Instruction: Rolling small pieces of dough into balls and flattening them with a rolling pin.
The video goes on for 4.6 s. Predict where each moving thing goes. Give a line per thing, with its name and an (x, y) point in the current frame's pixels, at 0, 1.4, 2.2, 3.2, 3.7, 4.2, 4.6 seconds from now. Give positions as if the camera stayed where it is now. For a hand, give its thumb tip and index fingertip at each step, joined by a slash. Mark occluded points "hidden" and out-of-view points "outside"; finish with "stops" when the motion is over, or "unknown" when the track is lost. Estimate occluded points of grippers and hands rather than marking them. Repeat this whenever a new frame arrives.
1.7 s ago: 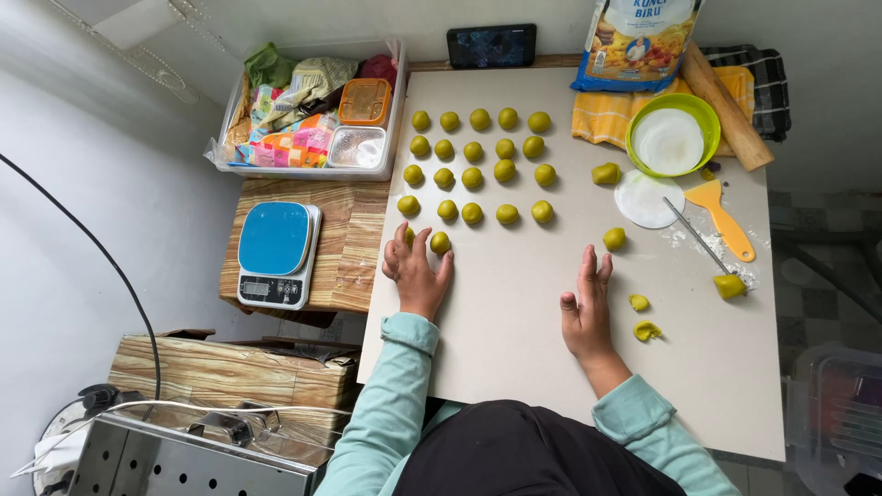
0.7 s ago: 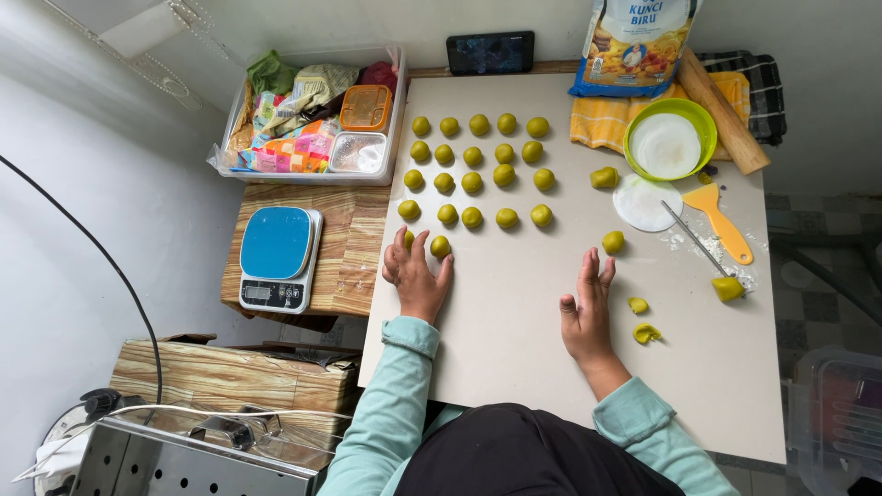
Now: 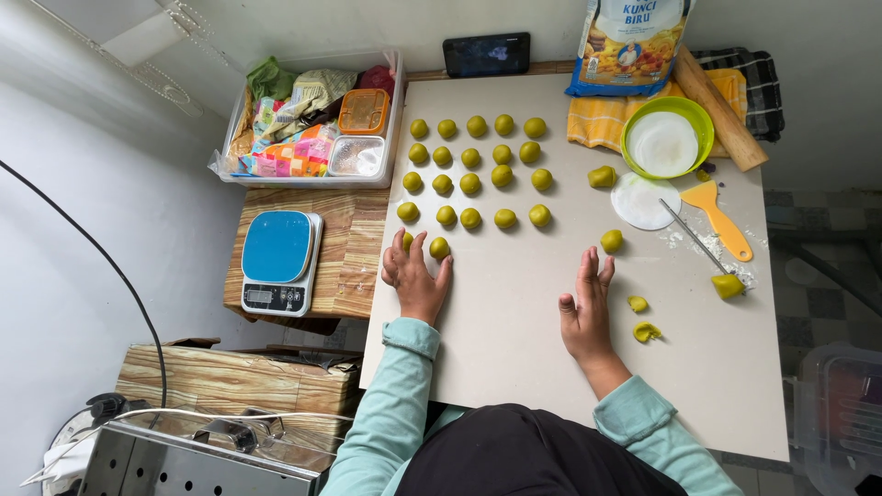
left hand: (448, 261)/(424, 236) (427, 266)/(394, 235) (447, 264)/(417, 234) stops

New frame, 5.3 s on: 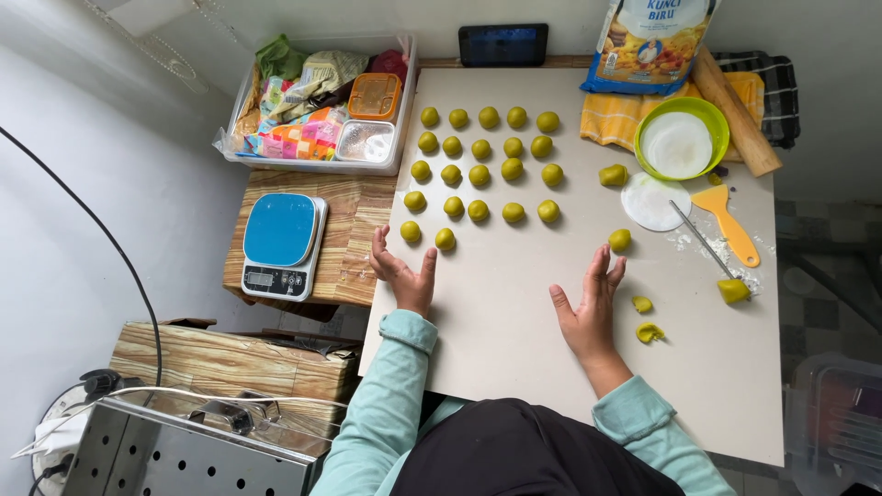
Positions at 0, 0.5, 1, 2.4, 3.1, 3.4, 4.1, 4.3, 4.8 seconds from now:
green dough ball: (620, 240) (620, 240) (620, 240) (620, 240) (620, 240) (620, 240) (561, 280) (557, 283) (557, 275)
torn green dough piece: (649, 333) (649, 333) (649, 333) (603, 317) (600, 311) (582, 304) hidden hidden hidden
left hand: (435, 249)/(379, 229) (452, 240)/(439, 224) (458, 250)/(423, 223) (599, 330)/(604, 306) (607, 324)/(610, 299) (582, 294)/(582, 297) (572, 287)/(572, 271) (570, 288)/(574, 275) (558, 280)/(562, 270)
right hand: (553, 290)/(600, 250) (552, 290)/(599, 251) (552, 291)/(595, 251) (635, 309)/(636, 295) (609, 309)/(607, 305) (668, 285)/(676, 279) (564, 288)/(569, 274) (567, 289)/(566, 277) (561, 289)/(575, 262)

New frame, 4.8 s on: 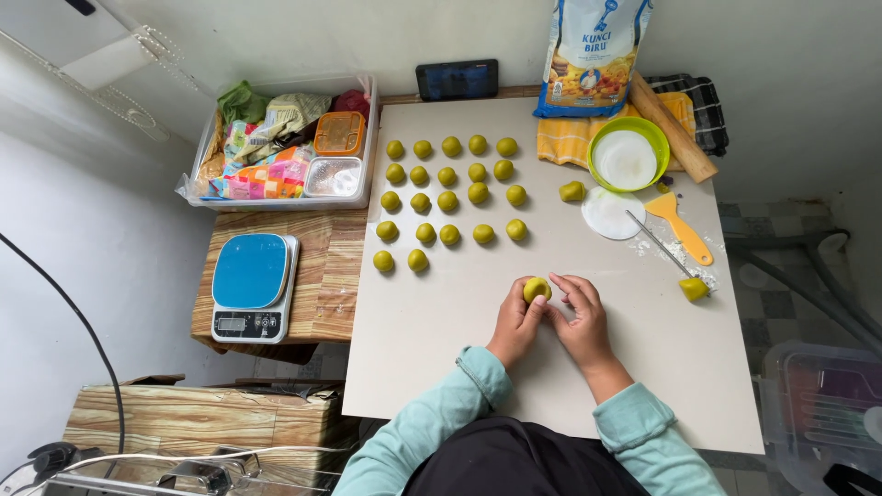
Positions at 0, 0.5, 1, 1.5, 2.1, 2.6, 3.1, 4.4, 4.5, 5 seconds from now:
green dough ball: (536, 289) (542, 288) (542, 289) (535, 294) (534, 293) (540, 296) (513, 318) (545, 303) (548, 301) (537, 283)
left hand: (537, 295)/(540, 284) (543, 298)/(539, 269) (549, 305)/(539, 274) (552, 301)/(543, 289) (550, 295)/(546, 286) (551, 301)/(546, 284) (497, 285)/(511, 303) (472, 290)/(488, 274) (469, 292)/(476, 273) (454, 295)/(438, 268)
right hand: (541, 303)/(551, 276) (546, 300)/(551, 279) (553, 298)/(547, 276) (549, 302)/(541, 286) (546, 302)/(541, 283) (546, 302)/(540, 281) (515, 330)/(519, 326) (528, 312)/(509, 309) (562, 290)/(535, 302) (531, 283)/(537, 284)

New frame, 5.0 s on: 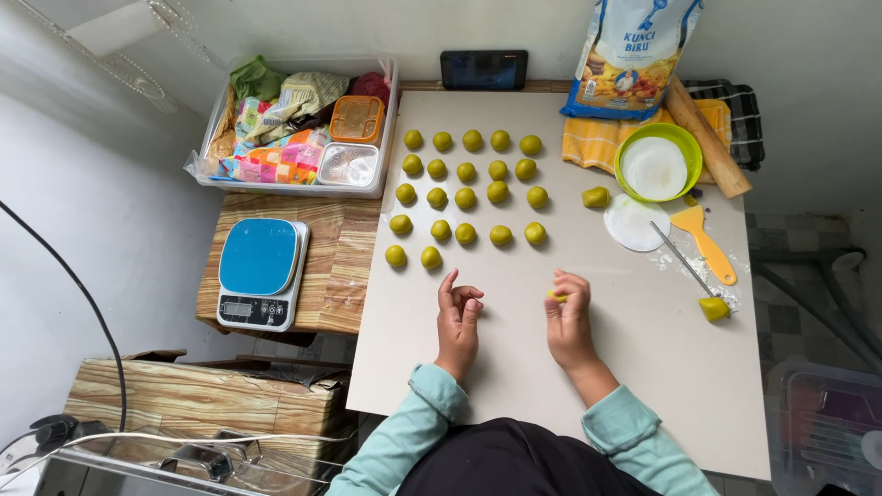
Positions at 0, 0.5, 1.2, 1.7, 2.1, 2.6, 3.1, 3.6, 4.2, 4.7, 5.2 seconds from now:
green dough ball: (558, 298) hidden hidden hidden hidden hidden (546, 345) (563, 354) (562, 348) (566, 329) hidden
right hand: (551, 297)/(556, 296) (537, 295)/(540, 269) (541, 318)/(543, 284) (508, 352)/(506, 321) (518, 361)/(507, 344) (543, 344)/(538, 351) (549, 330)/(541, 328) (575, 314)/(563, 342) (578, 323)/(559, 346) (566, 332)/(563, 313) (546, 308)/(556, 279)

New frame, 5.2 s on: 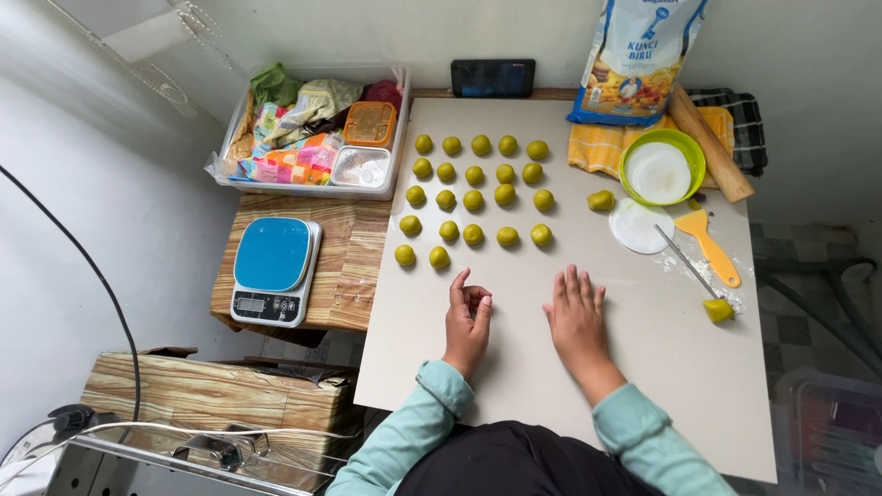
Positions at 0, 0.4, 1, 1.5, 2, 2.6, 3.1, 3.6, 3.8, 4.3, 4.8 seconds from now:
green dough ball: hidden hidden hidden hidden (583, 375) (595, 347) hidden hidden hidden hidden hidden
right hand: (548, 306)/(558, 277) (571, 336)/(573, 304) (535, 361)/(524, 334) (528, 305)/(542, 277) (559, 390)/(575, 342) (599, 329)/(592, 322) (553, 355)/(569, 314) (550, 327)/(555, 295) (610, 334)/(613, 308) (575, 372)/(575, 345) (542, 339)/(545, 312)

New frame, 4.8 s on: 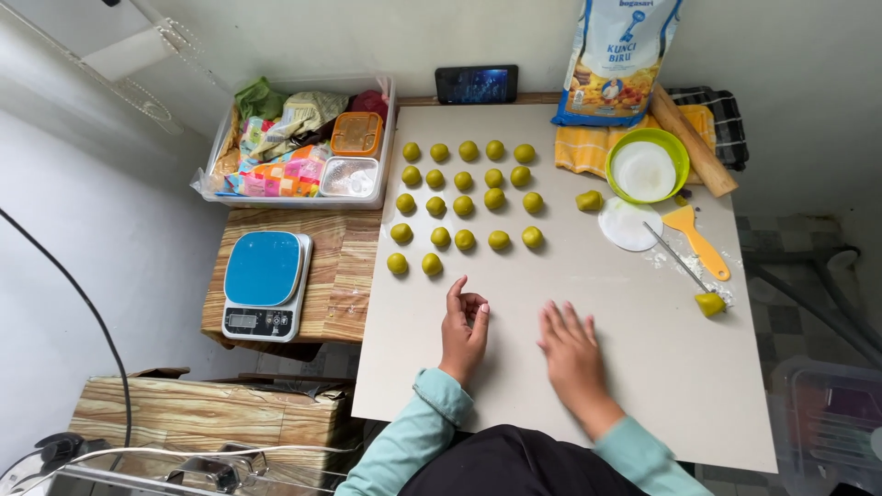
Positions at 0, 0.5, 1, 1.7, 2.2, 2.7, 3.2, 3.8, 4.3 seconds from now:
right hand: (540, 343)/(541, 316) (527, 312)/(529, 290) (557, 288)/(568, 267) (529, 292)/(536, 273) (581, 297)/(582, 277) (564, 348)/(558, 330) (514, 351)/(506, 335) (525, 324)/(517, 306) (551, 354)/(550, 322)

